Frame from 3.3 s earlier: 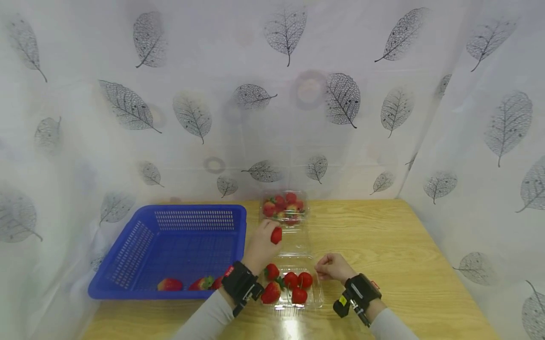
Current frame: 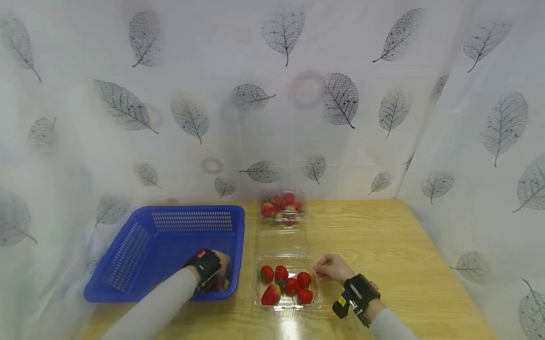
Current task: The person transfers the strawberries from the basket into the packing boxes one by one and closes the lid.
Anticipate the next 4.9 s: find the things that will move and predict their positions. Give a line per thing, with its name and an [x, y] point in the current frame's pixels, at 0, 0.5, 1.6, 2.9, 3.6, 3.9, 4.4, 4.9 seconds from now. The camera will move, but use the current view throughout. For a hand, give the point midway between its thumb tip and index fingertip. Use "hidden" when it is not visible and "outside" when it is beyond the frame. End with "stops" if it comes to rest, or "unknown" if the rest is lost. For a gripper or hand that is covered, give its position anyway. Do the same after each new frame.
red strawberry with pale top: [223, 284] [222, 287] [215, 276] [220, 269] [223, 265] [219, 263] [215, 245] [244, 216]
left hand: [221, 284] [219, 288] [219, 278] [223, 269] [227, 268] [223, 268] [219, 247] [253, 218]

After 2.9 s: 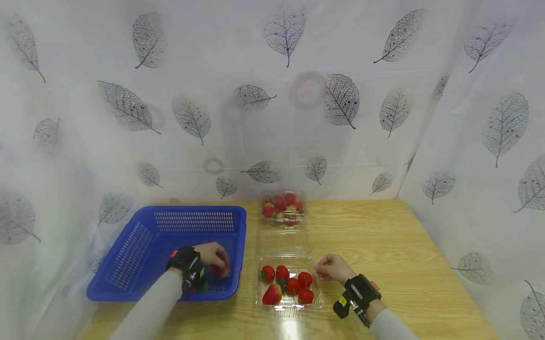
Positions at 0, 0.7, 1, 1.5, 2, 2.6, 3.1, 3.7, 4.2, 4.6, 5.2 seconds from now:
red strawberry with pale top: [221, 268] [224, 265] [220, 263] [216, 245] [246, 216] [290, 263] [289, 273] [290, 279] stops
left hand: [225, 269] [229, 267] [225, 267] [221, 247] [254, 218] [295, 264] [291, 275] [292, 272] [253, 228] [209, 260] [195, 286]

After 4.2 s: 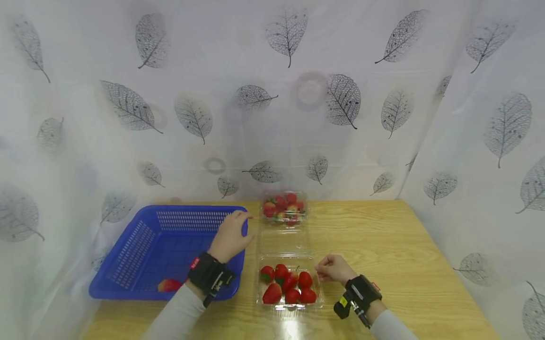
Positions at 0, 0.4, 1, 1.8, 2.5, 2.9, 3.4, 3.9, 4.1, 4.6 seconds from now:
red strawberry with green leaves: [197, 284] [197, 284] [199, 285] [206, 269] [259, 213] [293, 244] [296, 265] stops
left hand: [253, 228] [210, 259] [196, 285] [210, 267] [266, 215] [298, 244] [299, 267] [296, 268] [295, 267] [284, 242]

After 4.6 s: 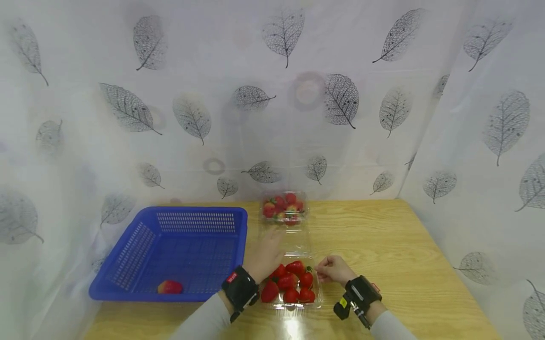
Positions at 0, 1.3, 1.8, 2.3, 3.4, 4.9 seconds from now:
large red and yellow strawberry: [170, 287] hidden [176, 289] hidden [286, 255] [286, 289]

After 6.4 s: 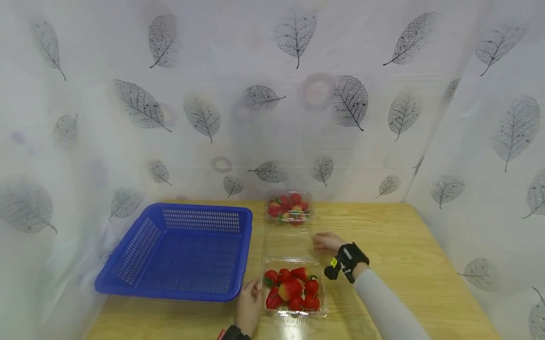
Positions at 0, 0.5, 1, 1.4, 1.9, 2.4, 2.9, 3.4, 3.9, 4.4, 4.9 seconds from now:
clear plastic clamshell box: [293, 287] [293, 287] [293, 287] [294, 288] [293, 286] [293, 286] [294, 287] [293, 286] [293, 285] [292, 279] [289, 257]
left hand: [260, 286] [260, 287] [260, 286] [257, 284] [260, 290] [264, 302] [264, 304] [262, 291] [282, 298] [283, 290] [280, 267]
right hand: [315, 237] [319, 231] [325, 233] [327, 266] [325, 290] [326, 298] [326, 299] [326, 289] [311, 298] [309, 292] [305, 268]

